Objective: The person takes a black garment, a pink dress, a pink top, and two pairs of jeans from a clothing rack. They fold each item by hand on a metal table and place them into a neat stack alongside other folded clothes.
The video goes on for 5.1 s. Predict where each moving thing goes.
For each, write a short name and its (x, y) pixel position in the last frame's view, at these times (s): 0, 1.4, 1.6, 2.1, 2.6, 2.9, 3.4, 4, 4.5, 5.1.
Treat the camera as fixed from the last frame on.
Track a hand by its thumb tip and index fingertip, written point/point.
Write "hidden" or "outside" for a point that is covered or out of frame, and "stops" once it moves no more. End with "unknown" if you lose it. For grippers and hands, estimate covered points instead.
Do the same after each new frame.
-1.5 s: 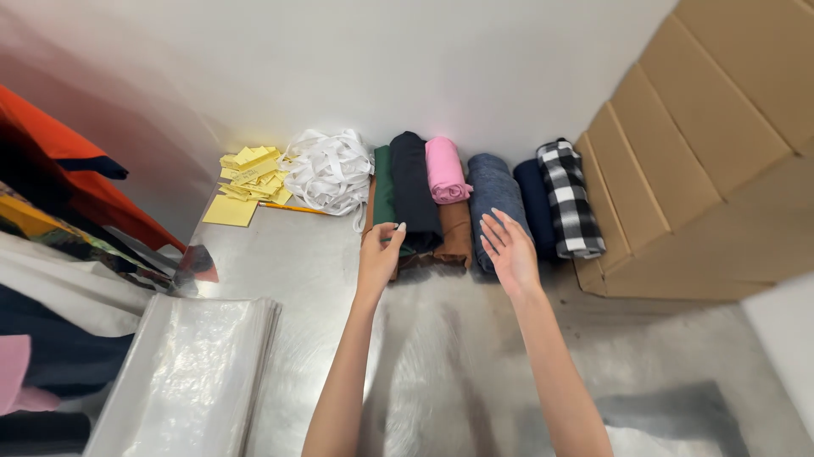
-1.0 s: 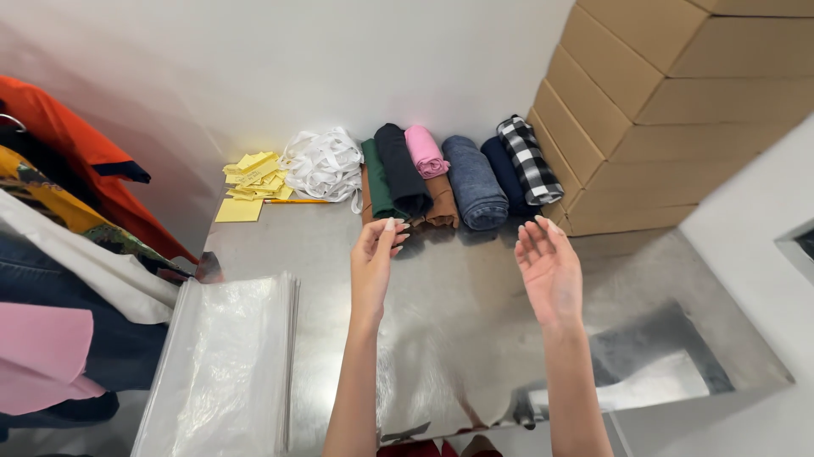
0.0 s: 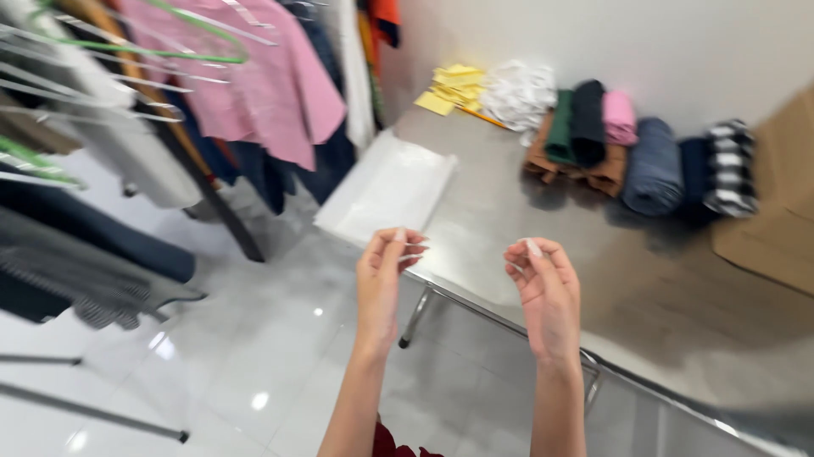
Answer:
pink top: (248, 83) outside (161, 9) (174, 22) (247, 148) (243, 170) (234, 196) (510, 326) (552, 321) (550, 318)
left hand: (400, 234)/(414, 236) (278, 27)/(255, 8) (264, 15)/outside (283, 29)/(264, 15) (282, 118)/(285, 117) (252, 129)/(244, 137) (266, 172)/(246, 171) (515, 267)/(512, 258) (512, 297)/(513, 279) (469, 270)/(468, 259)
right hand: (535, 251)/(527, 245) (306, 59)/(301, 56) (313, 75)/(310, 68) (315, 96)/(315, 94) (295, 140)/(296, 137) (273, 146)/(277, 140) (297, 207)/(300, 196) (518, 283)/(512, 280) (635, 283)/(623, 277) (664, 323)/(657, 321)

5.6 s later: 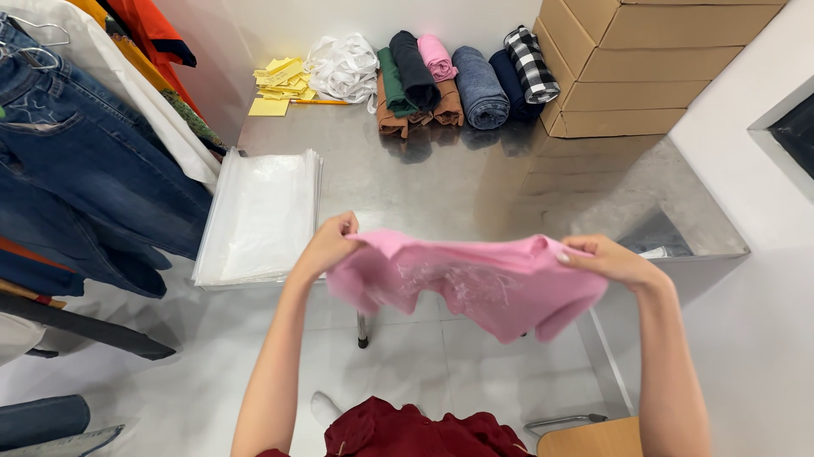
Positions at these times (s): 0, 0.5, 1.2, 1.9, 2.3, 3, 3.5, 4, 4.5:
pink top: (464, 279) (453, 283) (447, 287) (438, 248) (447, 265) (421, 232) (418, 201) (420, 190) (422, 208)
left hand: (363, 242)/(352, 239) (452, 209)/(450, 215) (435, 249)/(382, 190) (429, 224)/(427, 206) (434, 256)/(421, 244) (393, 196)/(390, 185) (391, 154)/(388, 145) (378, 136)/(385, 135) (393, 166)/(388, 158)
right hand: (559, 258)/(549, 260) (491, 220)/(485, 222) (458, 257)/(450, 231) (517, 233)/(509, 238) (503, 208)/(496, 199) (460, 171)/(449, 171) (440, 134)/(441, 129) (430, 134)/(428, 123) (445, 162)/(429, 156)

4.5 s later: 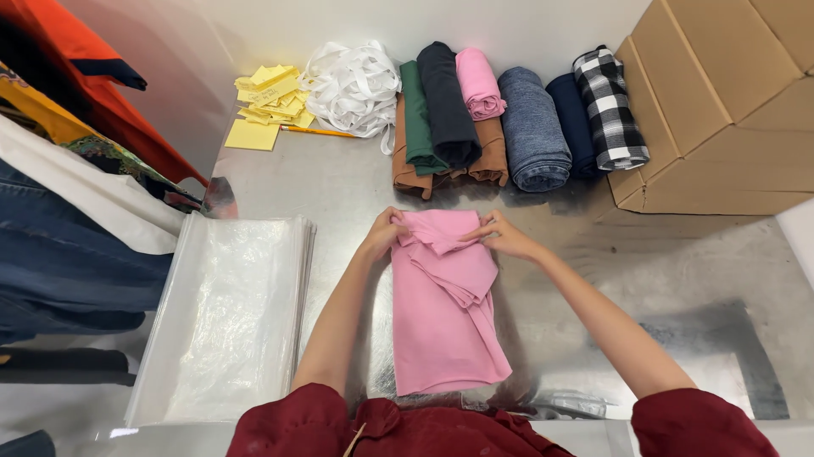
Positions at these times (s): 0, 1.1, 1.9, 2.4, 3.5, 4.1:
pink top: (445, 302) (439, 298) (436, 299) (448, 289) (453, 276) (444, 266)
left hand: (411, 235)/(405, 220) (432, 225)/(429, 227) (433, 248)/(429, 223) (437, 234)/(435, 224) (438, 262)/(449, 229) (430, 272)/(443, 231)
right hand: (483, 242)/(462, 232) (474, 241)/(466, 216) (474, 251)/(459, 233) (474, 256)/(464, 221) (490, 260)/(478, 231) (461, 273)/(451, 230)

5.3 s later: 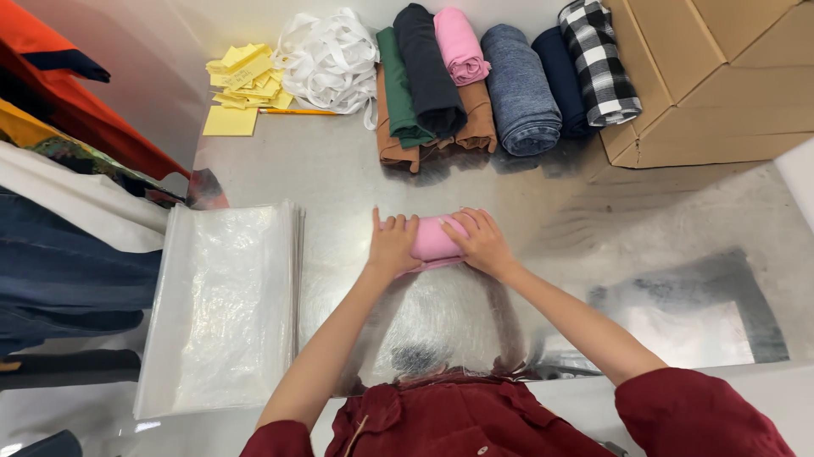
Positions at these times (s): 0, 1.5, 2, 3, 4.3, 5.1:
pink top: (435, 241) (480, 158) (476, 36) (462, 6) (424, 25) (424, 25)
left hand: (420, 267)/(415, 219) (446, 124)/(476, 125) outside/(451, 0) (451, 11)/(445, 13) outside outside
right hand: (453, 240)/(439, 222) (502, 158)/(487, 140) (473, 23)/(489, 31) (533, 3)/(525, 3) outside outside

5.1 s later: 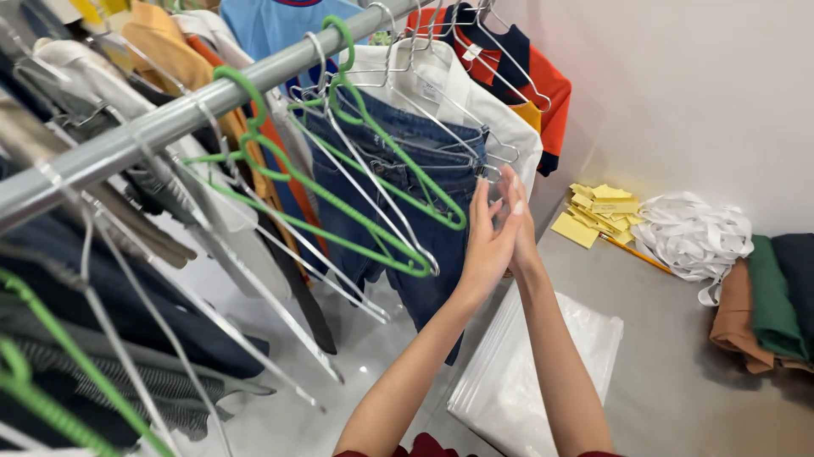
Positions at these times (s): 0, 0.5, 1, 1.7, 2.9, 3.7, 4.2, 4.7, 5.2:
dark blue jeans: (407, 216) (402, 220) (409, 233) (438, 294) (402, 436) outside outside outside outside
left hand: (521, 209)/(486, 182) (456, 192)/(434, 181) (460, 191)/(446, 207) (433, 217)/(433, 226) (383, 418)/(376, 360) outside outside outside unknown
right hand: (510, 183)/(505, 166) (455, 213)/(443, 195) (463, 217)/(468, 215) (454, 228)/(466, 219) (417, 432)/(420, 414) outside unknown

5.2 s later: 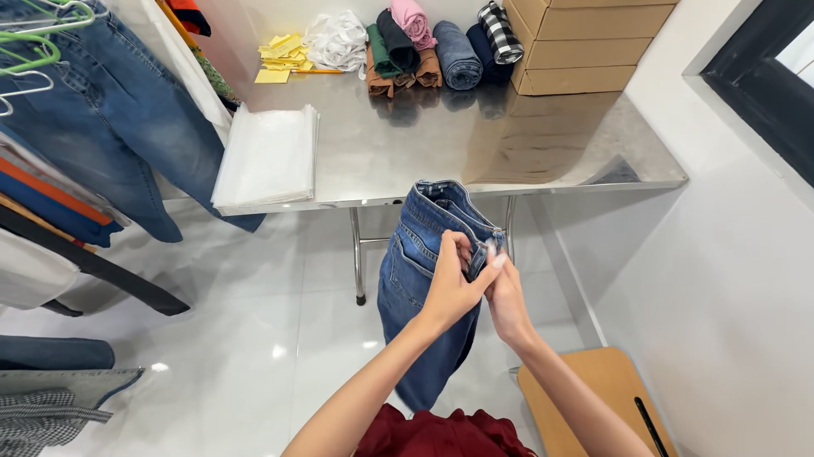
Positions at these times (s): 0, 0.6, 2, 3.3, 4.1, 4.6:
dark blue jeans: (430, 286) (459, 276) (408, 129) (410, 143) (411, 152) (411, 154)
left hand: (501, 261)/(469, 246) (433, 263)/(399, 208) (403, 86)/(397, 86) (395, 82)/(394, 91) (394, 118)/(383, 112) (396, 129)/(388, 114)
right hand: (496, 258)/(482, 248) (501, 241)/(502, 224) (432, 83)/(441, 75) (431, 116)/(430, 105) (443, 123)/(428, 117) (421, 123)/(417, 118)

